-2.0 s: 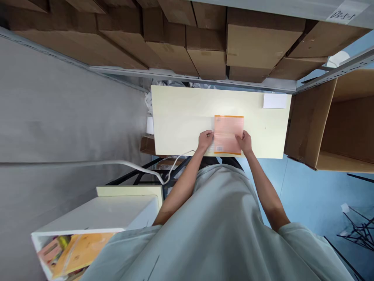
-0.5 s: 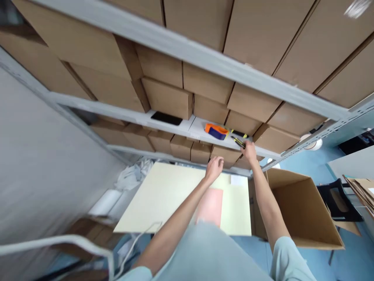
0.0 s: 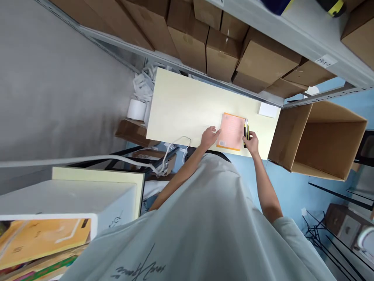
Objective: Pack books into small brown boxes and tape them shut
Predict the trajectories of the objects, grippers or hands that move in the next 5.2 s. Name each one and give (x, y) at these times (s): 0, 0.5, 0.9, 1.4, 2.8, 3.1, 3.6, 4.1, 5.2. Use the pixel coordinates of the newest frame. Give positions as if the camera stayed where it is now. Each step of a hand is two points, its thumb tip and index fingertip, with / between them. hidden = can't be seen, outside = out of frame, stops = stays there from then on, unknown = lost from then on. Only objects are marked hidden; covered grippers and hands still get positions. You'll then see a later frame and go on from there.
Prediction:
black and yellow utility knife: (247, 133) (227, 125) (221, 121) (219, 126) (293, 86) (321, 21) (329, 27) stops
left hand: (219, 130)/(216, 128) (218, 134)/(217, 135) (215, 114)/(215, 115) (216, 113)/(215, 115) (269, 87)/(272, 89) (309, 53)/(316, 51) (222, 112)/(224, 110) (220, 133)/(218, 132) (216, 129)/(216, 130)
right hand: (244, 137)/(247, 132) (225, 131)/(229, 124) (221, 128)/(224, 117) (219, 135)/(222, 124) (290, 96)/(297, 88) (323, 37)/(319, 28) (284, 91)/(284, 85) (242, 135)/(243, 135) (240, 135)/(240, 134)

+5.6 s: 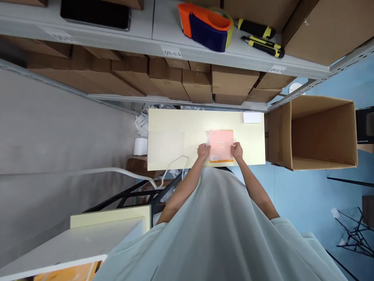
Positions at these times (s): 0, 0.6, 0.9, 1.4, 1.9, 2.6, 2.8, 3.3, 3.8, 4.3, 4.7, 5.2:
pink and orange book in clear wrap: (221, 146) (226, 145) (216, 144) (193, 150) (181, 150) (169, 157) (172, 144) (162, 129) (159, 123) stops
right hand: (232, 146)/(233, 144) (222, 146)/(225, 144) (223, 143)/(221, 145) (208, 144)/(205, 141) (196, 147)/(196, 144) (169, 167)/(174, 158) (178, 146)/(187, 147) (163, 124)/(168, 128) (153, 122)/(161, 122) (100, 156)/(111, 155) outside/(61, 273) outside

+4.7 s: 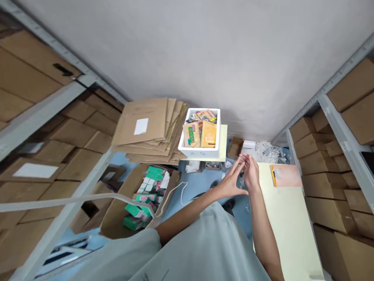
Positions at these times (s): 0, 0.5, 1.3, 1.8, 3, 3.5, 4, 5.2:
small brown cardboard box: (141, 122) (141, 122) (146, 123) (147, 123) (246, 177) (316, 241) (283, 221) (287, 232)
left hand: (248, 196)/(245, 160) (184, 188)/(166, 154) (123, 144)/(123, 146) (107, 136)/(106, 143) (208, 160)/(213, 160) (272, 187)/(278, 185) (289, 190)/(290, 194) (301, 212)/(300, 209)
right hand: (250, 154)/(243, 154) (161, 147)/(163, 150) (131, 136)/(138, 137) (143, 131)/(150, 130) unknown

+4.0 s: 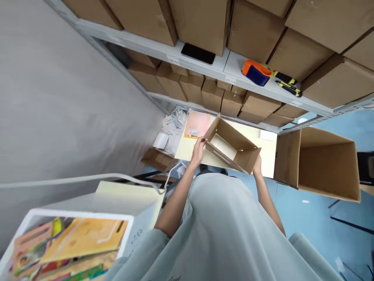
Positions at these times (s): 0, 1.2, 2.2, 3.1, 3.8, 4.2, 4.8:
small brown cardboard box: (230, 145) (258, 137) (251, 139) (248, 137) (245, 134) (249, 130) (247, 132)
left hand: (204, 140)/(209, 138) (222, 141)/(220, 138) (232, 150)/(228, 139) (231, 136)/(226, 130) (226, 134)/(220, 129) (232, 130)/(227, 125) (231, 132)/(226, 127)
right hand: (250, 153)/(249, 153) (271, 141)/(272, 138) (264, 129)/(257, 131) (258, 143)/(256, 140) (256, 140)/(260, 132) (260, 136)/(264, 129) (260, 138)/(263, 130)

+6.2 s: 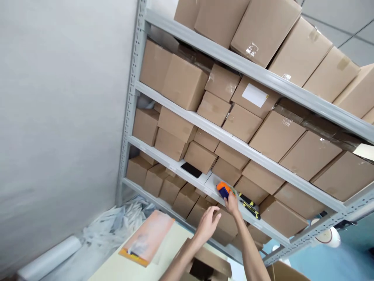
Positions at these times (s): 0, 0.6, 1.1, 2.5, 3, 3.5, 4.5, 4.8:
small brown cardboard box: (206, 265) (206, 265) (206, 265) (206, 265) (206, 265) (206, 265) (198, 275) (201, 280)
orange and blue tape dispenser: (224, 190) (231, 240) (221, 266) (219, 278) outside (218, 264) (206, 261) (206, 264)
left hand: (218, 215)/(220, 212) (218, 260)/(217, 258) (203, 261)/(205, 237) (195, 276)/outside (188, 270)/(183, 280) (185, 255)/(181, 264) (182, 260)/(176, 264) (183, 267)/(180, 258)
right hand: (224, 199)/(226, 194) (221, 259)/(220, 246) outside outside outside (220, 273)/outside (206, 268)/outside (205, 272)/outside

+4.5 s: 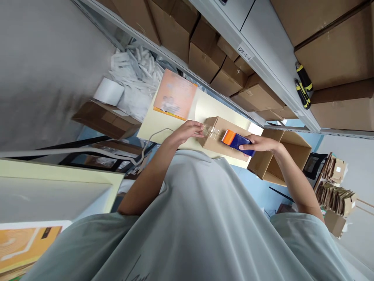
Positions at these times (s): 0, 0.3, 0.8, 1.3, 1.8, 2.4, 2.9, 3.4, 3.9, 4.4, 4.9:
orange and blue tape dispenser: (238, 142) (237, 144) (241, 145) (258, 153) (280, 158) (263, 152) (282, 123) (279, 57) (281, 61) stops
left hand: (209, 129)/(203, 128) (211, 131)/(205, 122) (224, 157)/(225, 124) (220, 148)/(220, 122) (225, 150)/(220, 122) (225, 152)/(221, 121) (257, 151)/(271, 121) (277, 112)/(286, 80) (211, 132)/(198, 115) (224, 135)/(212, 121) (222, 132)/(210, 124)
right hand: (239, 149)/(244, 154) (238, 151)/(243, 156) (239, 156)/(246, 158) (257, 163)/(261, 164) (282, 167)/(281, 169) (258, 156)/(259, 155) (282, 134)/(283, 127) (283, 72)/(281, 66) (275, 138)/(281, 127) (248, 149)/(254, 143) (248, 142)/(250, 142)

